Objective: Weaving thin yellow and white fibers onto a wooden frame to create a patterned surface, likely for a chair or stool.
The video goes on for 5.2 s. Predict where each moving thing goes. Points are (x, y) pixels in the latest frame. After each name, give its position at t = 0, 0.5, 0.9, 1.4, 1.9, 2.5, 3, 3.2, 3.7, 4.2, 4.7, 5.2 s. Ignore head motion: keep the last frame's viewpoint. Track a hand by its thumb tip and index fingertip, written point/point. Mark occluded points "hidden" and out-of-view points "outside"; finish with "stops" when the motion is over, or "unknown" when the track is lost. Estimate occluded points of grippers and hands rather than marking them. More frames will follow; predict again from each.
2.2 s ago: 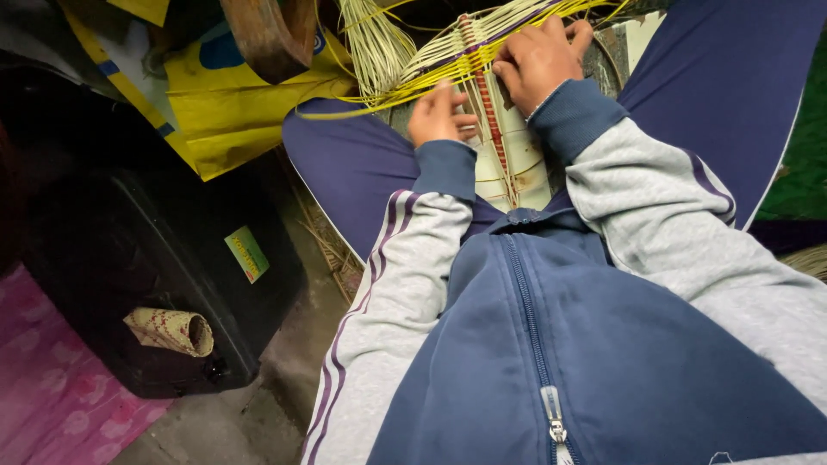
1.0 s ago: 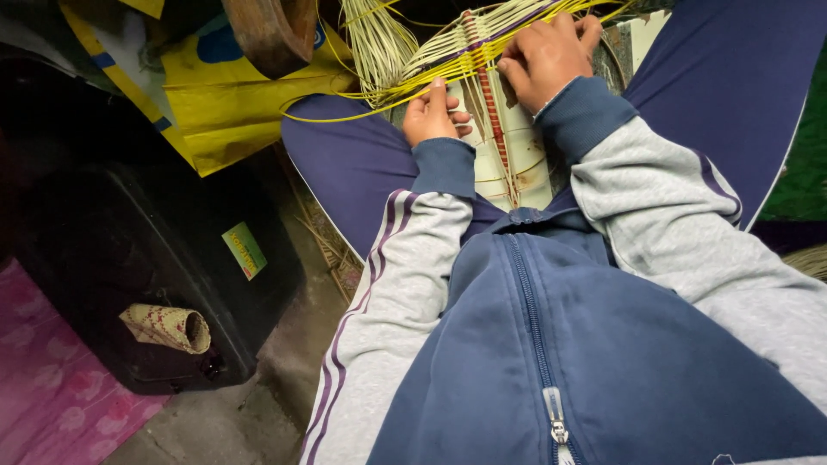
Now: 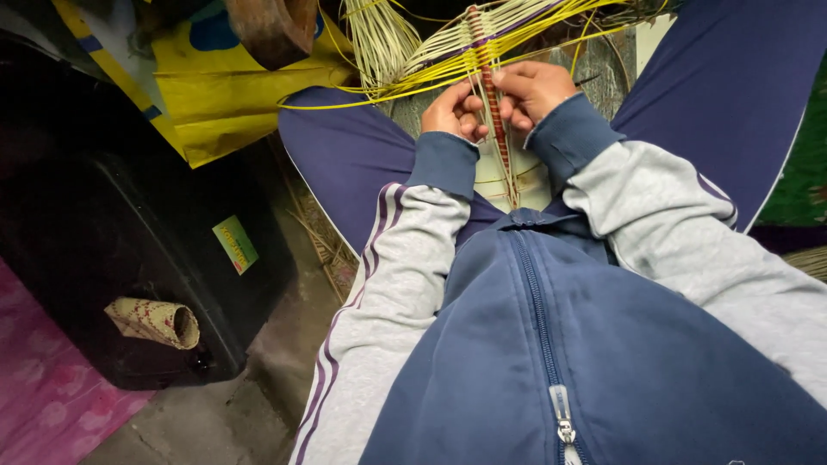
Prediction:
bundle of cream and yellow fibers: (379, 31) (379, 31) (379, 31) (379, 31) (379, 31) (379, 31) outside outside outside outside outside outside
left hand: (458, 83)/(472, 75) (453, 71)/(472, 76) (455, 72)/(466, 88) (450, 75)/(461, 93) (466, 71)/(472, 82) (474, 71)/(479, 85) (416, 15)/(358, 34) (424, 15)/(352, 30) outside outside outside outside
right hand: (501, 76)/(495, 80) (501, 63)/(499, 74) (613, 15)/(622, 19) outside (502, 58)/(506, 81) (537, 52)/(550, 43) (530, 60)/(541, 46) (530, 60)/(540, 43) (519, 33)/(525, 15) outside outside (448, 36)/(448, 50)

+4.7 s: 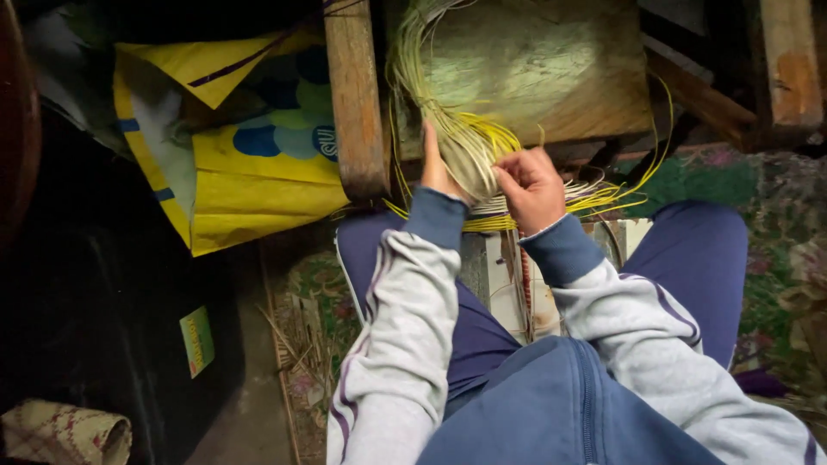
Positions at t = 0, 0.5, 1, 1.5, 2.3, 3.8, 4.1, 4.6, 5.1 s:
bundle of cream and yellow fibers: (433, 110) (423, 92) (394, 88) (472, 81) (536, 174) stops
long yellow fiber strand: hidden (491, 183) (585, 173) (658, 177) (531, 231) (612, 292) (570, 300) (543, 269) (600, 276)
left hand: (428, 115)/(462, 132) (473, 130)/(453, 135) (415, 135)/(398, 135) (426, 122)/(412, 113) (552, 279)/(557, 270) (539, 278)/(535, 283) (559, 296)/(559, 295) (463, 243)/(463, 238) (525, 268)/(523, 257)
right hand: (490, 171)/(495, 164) (506, 202)/(503, 211) (770, 200)/(777, 213) (663, 221)/(665, 221) (571, 306)/(563, 301) outside (611, 324)/(604, 282) (631, 306)/(621, 298) (680, 282)/(699, 246)

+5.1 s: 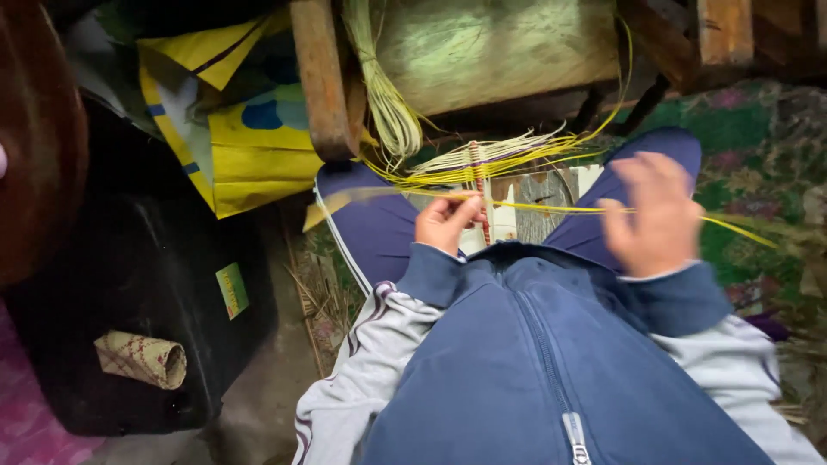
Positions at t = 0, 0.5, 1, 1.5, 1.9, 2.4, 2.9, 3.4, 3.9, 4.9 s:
long yellow fiber strand: (543, 208) (608, 239) (610, 229) (527, 234) (528, 234) (515, 214) (524, 241) (509, 233) (503, 229) (518, 217)
left hand: (474, 204)/(474, 195) (502, 226)/(505, 220) (474, 193)/(474, 188) (437, 178)/(437, 169) (451, 185)/(453, 170) (488, 206)/(479, 197) (488, 207)/(482, 207) (475, 203)/(472, 205) (483, 212)/(481, 213) (489, 211)/(479, 214)
right hand: (607, 204)/(618, 166) (488, 213)/(492, 212) (510, 230)/(511, 230) (536, 248)/(536, 246) (539, 249)/(539, 247) (493, 218)/(493, 207) (501, 214)/(501, 209) (512, 217)/(504, 216) (492, 219)/(493, 215) (491, 216)/(488, 210)

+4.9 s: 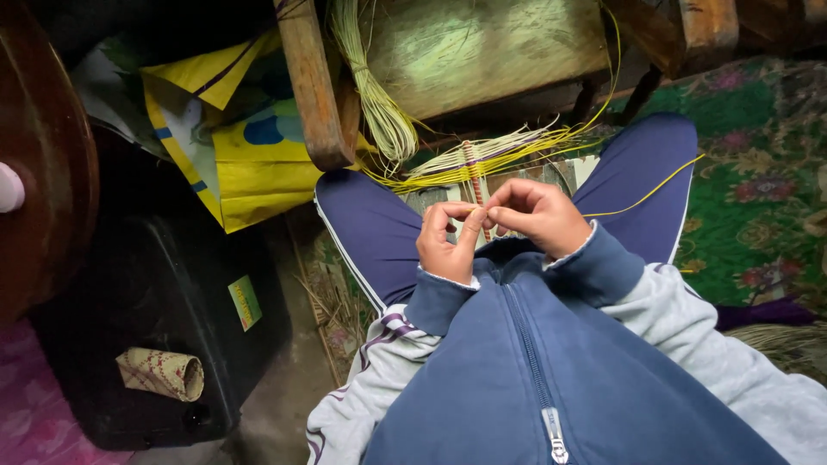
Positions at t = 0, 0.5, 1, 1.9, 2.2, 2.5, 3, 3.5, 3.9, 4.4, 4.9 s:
long yellow fiber strand: (517, 214) (518, 208) (528, 211) (521, 216) (514, 221) (518, 224) (502, 223) (504, 197) (503, 203) (566, 144) (495, 221)
left hand: (487, 210)/(477, 214) (459, 205)/(455, 208) (499, 219)/(488, 204) (485, 217)/(480, 212) (470, 226)/(465, 223) (439, 228)/(439, 223) (505, 229)/(497, 222) (466, 218)/(461, 215) (510, 228)/(500, 208) (505, 237)/(511, 228) (501, 243)/(487, 218)
right hand: (490, 215)/(487, 209) (493, 209)/(497, 205) (501, 209)/(504, 205) (492, 217)/(499, 217) (514, 222)/(519, 221) (523, 226)/(528, 226) (497, 226)/(505, 226) (527, 185)/(536, 184) (511, 199)/(517, 198) (579, 147)/(564, 139) (498, 221)/(498, 224)

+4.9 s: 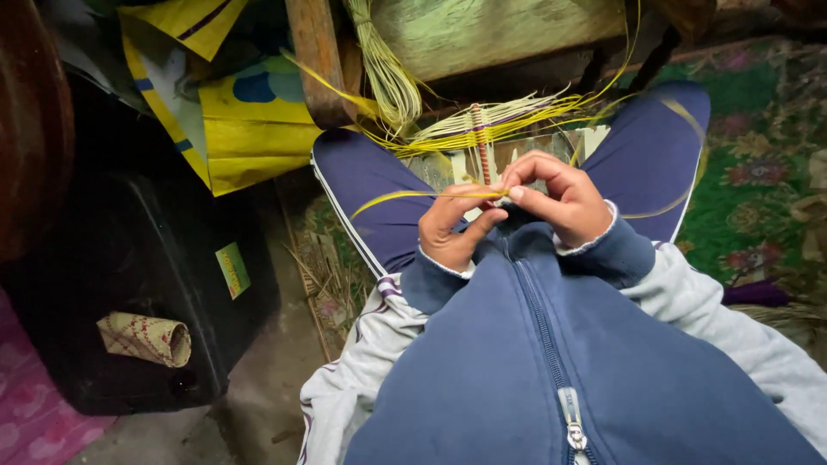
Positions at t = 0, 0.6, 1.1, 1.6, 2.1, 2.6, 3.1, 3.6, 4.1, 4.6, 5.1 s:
long yellow fiber strand: (504, 192) (489, 191) (475, 179) (487, 201) (487, 191) (471, 175) (454, 187) stops
left hand: (510, 216)/(497, 189) (478, 193)/(475, 190) (383, 191)/(381, 189) (481, 203)/(476, 198) (458, 195)/(458, 195) (420, 190)/(415, 176) (474, 189)/(476, 187) (480, 192)/(476, 189) (466, 188)/(463, 187) (461, 186)/(459, 186) (467, 188)/(462, 188)
right hand: (508, 193)/(507, 196) (488, 189)/(498, 191) (526, 174)/(535, 174) (486, 201)/(494, 200) (495, 188)/(504, 188) (512, 180)/(518, 179) (505, 187)/(502, 176) (561, 164)/(564, 149) (548, 173)/(549, 167) (557, 170)/(545, 170) (550, 165)/(564, 143)

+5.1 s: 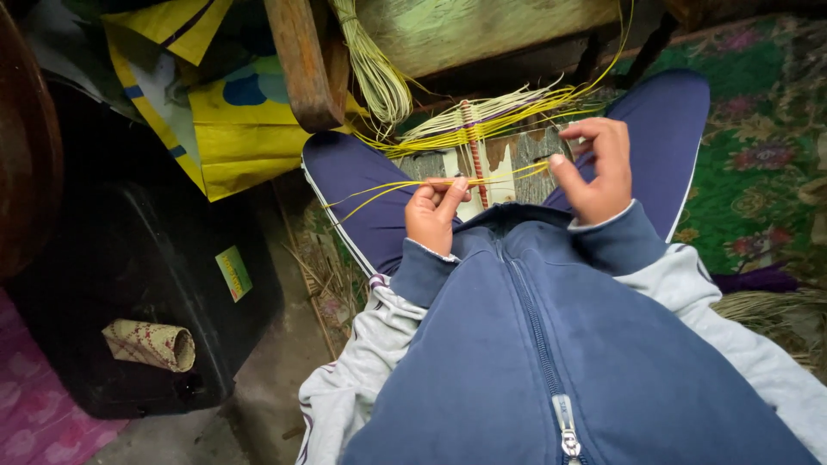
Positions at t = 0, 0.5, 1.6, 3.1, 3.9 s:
long yellow fiber strand: (446, 182) (448, 192) (442, 181) (410, 192) (411, 202)
left hand: (464, 183)/(460, 182) (485, 188)/(479, 186) (443, 180)/(443, 178) (456, 182)/(456, 188) (466, 189)/(468, 194)
right hand: (549, 157)/(563, 134) (485, 190)/(488, 187) (508, 169)/(516, 172) (491, 187)/(493, 177) (493, 179)/(493, 179)

